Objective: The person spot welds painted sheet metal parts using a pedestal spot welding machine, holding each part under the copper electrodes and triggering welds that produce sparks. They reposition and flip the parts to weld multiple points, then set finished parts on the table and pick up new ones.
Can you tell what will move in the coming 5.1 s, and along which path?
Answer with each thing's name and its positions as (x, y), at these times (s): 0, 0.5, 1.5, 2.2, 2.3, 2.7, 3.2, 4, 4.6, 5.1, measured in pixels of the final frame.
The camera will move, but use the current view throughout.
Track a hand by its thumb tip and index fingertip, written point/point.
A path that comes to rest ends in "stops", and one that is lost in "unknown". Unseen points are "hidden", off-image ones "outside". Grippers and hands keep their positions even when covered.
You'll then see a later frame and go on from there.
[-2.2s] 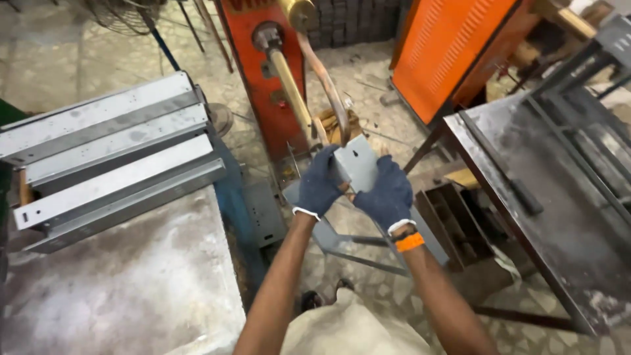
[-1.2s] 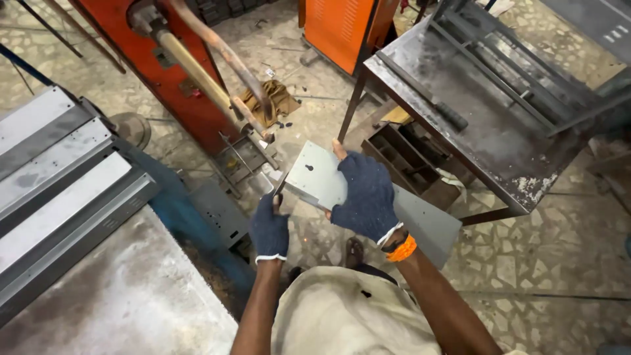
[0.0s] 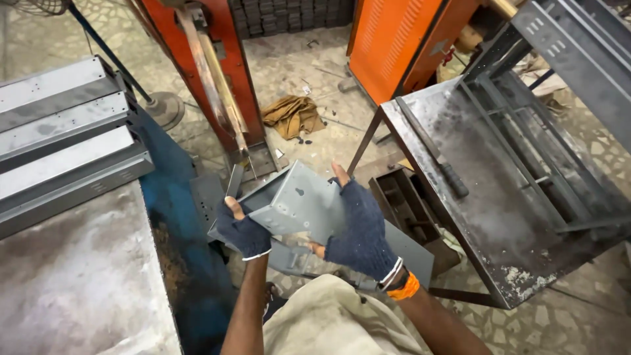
grey sheet metal frame: (320, 222) (330, 224) (304, 201) (306, 184) (306, 184) (304, 175) (304, 176) (301, 180) (301, 190) (315, 212)
small flat metal strip: (235, 181) (223, 189) (217, 149) (231, 145) (229, 146) (231, 144) (233, 143) (220, 159) (234, 194) (218, 187)
left hand: (226, 197)/(239, 207) (212, 205)/(228, 210) (235, 169)/(229, 154) (278, 176)/(243, 150) (274, 169)/(241, 146) (272, 170)/(241, 149) (275, 170)/(243, 150) (244, 180)/(219, 167) (230, 191)/(224, 190) (219, 193)/(234, 199)
right hand: (312, 243)/(339, 163) (325, 251)/(348, 161) (278, 187)/(293, 140) (274, 179)/(286, 115) (275, 178)/(287, 124) (273, 174)/(280, 114) (273, 175)/(279, 111) (277, 179)/(281, 129) (275, 188)/(286, 132) (289, 218)/(304, 145)

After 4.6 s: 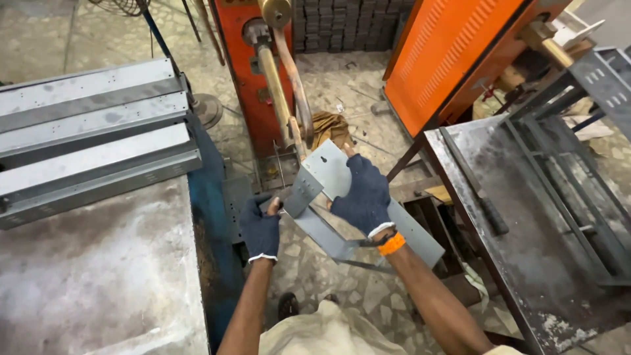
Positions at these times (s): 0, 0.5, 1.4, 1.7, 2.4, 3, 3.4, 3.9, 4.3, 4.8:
grey sheet metal frame: (355, 207) (361, 230) (284, 212) (288, 202) (299, 232) (314, 238) (312, 254) (287, 290) (271, 249) (276, 204)
small flat metal strip: (280, 202) (259, 192) (346, 187) (370, 196) (302, 185) (221, 172) (259, 201) (260, 222) (240, 200) (258, 148)
left hand: (277, 199)/(270, 197) (261, 199)/(272, 207) (340, 199)/(333, 202) (359, 210)/(352, 210) (355, 215)/(355, 209) (227, 193)/(225, 187) (257, 207)/(258, 229) (263, 229)/(267, 248) (239, 207)/(251, 229) (256, 152)/(264, 176)
right hand: (328, 201)/(347, 150) (348, 234)/(373, 165) (337, 247)/(343, 225) (345, 235)/(347, 227) (335, 228)/(337, 226) (349, 237)/(369, 237) (360, 247)/(377, 241) (343, 245)/(337, 224) (318, 236)/(327, 186) (303, 189)/(314, 140)

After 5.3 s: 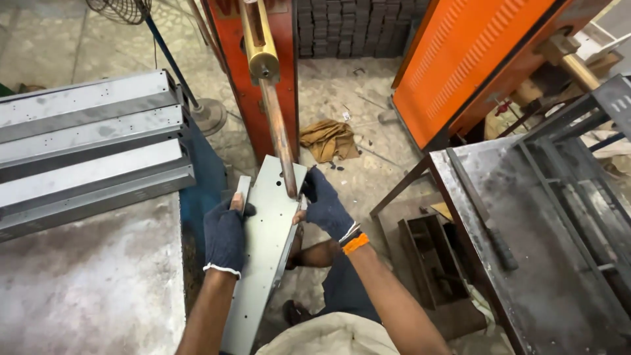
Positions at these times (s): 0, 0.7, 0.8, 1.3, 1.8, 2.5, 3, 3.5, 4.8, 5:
grey sheet metal frame: (264, 242) (264, 243) (262, 243) (263, 242) (262, 241) (261, 246) (261, 254) (253, 259) (255, 252) (255, 251)
small flat metal strip: (243, 188) (270, 234) (275, 235) (334, 191) (316, 181) (306, 174) (308, 181) (306, 187) stops
left hand: (238, 195)/(252, 210) (255, 234)/(255, 230) (257, 240)/(257, 233) (262, 201)/(248, 180) (266, 199)/(257, 181) (267, 202)/(255, 187) (266, 202)/(255, 198) (260, 206)/(251, 206) (260, 206)/(248, 195) (258, 205)/(248, 195)
right hand: (292, 220)/(305, 166) (302, 231)/(313, 219) (282, 239)/(291, 218) (341, 200)/(336, 192) (327, 198)/(318, 175) (306, 175)/(298, 171) (306, 185)/(297, 174) (301, 191)/(295, 180) (302, 185)/(292, 178) (302, 193)/(297, 183)

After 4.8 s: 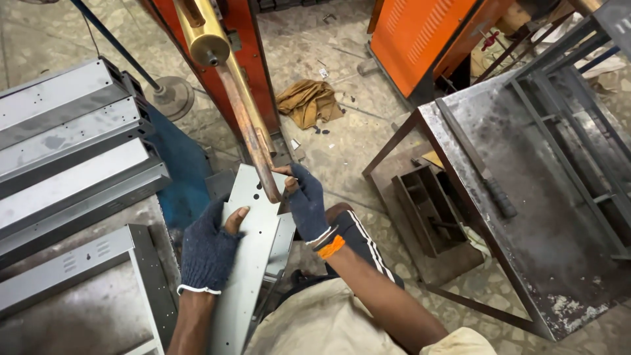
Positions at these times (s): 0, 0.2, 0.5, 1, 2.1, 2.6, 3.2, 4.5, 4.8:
grey sheet metal frame: (251, 256) (250, 256) (248, 254) (249, 256) (238, 257) (250, 258) (256, 260) (238, 258) (253, 257)
small flat metal strip: (286, 176) (290, 178) (288, 178) (289, 178) (295, 185) (295, 176) (297, 172) (297, 173) (301, 176)
left hand: (247, 209)/(232, 197) (244, 208)/(231, 197) (246, 210)/(234, 198) (247, 208)/(232, 198) (248, 207)/(233, 199) (249, 203)/(241, 202) (250, 199)/(243, 200) (236, 193)/(228, 197) (238, 196)/(236, 200)
right hand: (288, 177)/(276, 169) (289, 185)/(282, 174) (279, 216)/(283, 169) (266, 209)/(286, 174) (276, 220)/(288, 184) (281, 207)/(290, 172) (297, 206)/(293, 168) (315, 207)/(311, 168) (307, 196)/(306, 165)

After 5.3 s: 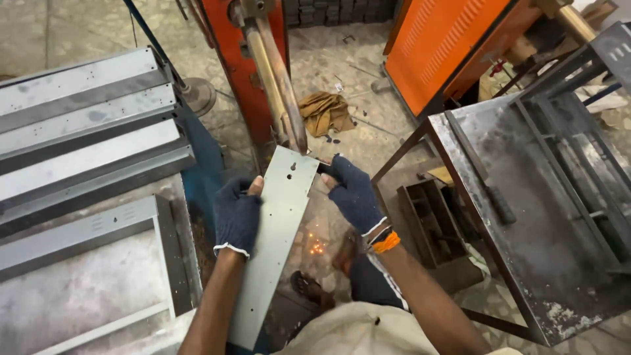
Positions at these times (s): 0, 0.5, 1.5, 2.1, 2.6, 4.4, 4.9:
grey sheet metal frame: (271, 237) (302, 282) (455, 310) (565, 285) (591, 195) (599, 156) (599, 156)
small flat metal strip: (323, 163) (366, 207) (486, 246) (436, 168) (473, 182) hidden hidden
left hand: (260, 179)/(261, 187) (296, 228)/(292, 234) (503, 263)/(485, 270) (457, 165)/(447, 167) (492, 174)/(484, 178) (369, 210)/(368, 215) unknown
right hand: (325, 179)/(325, 163) (380, 209)/(384, 211) outside/(512, 349) (558, 274)/(594, 270) (581, 148)/(604, 147) (378, 231)/(379, 215) (371, 257)/(373, 241)

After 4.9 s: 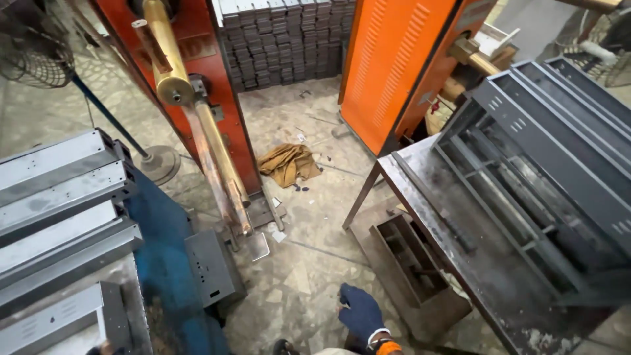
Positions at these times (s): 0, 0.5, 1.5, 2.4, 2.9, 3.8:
grey sheet metal frame: (64, 325) (55, 343) (264, 331) (361, 299) (298, 285) (269, 268)
right hand: (340, 310)/(341, 291) (317, 328)/(318, 317) (338, 253)/(327, 261) (333, 268)/(311, 257) (288, 250)/(280, 232) (276, 272)/(278, 212)

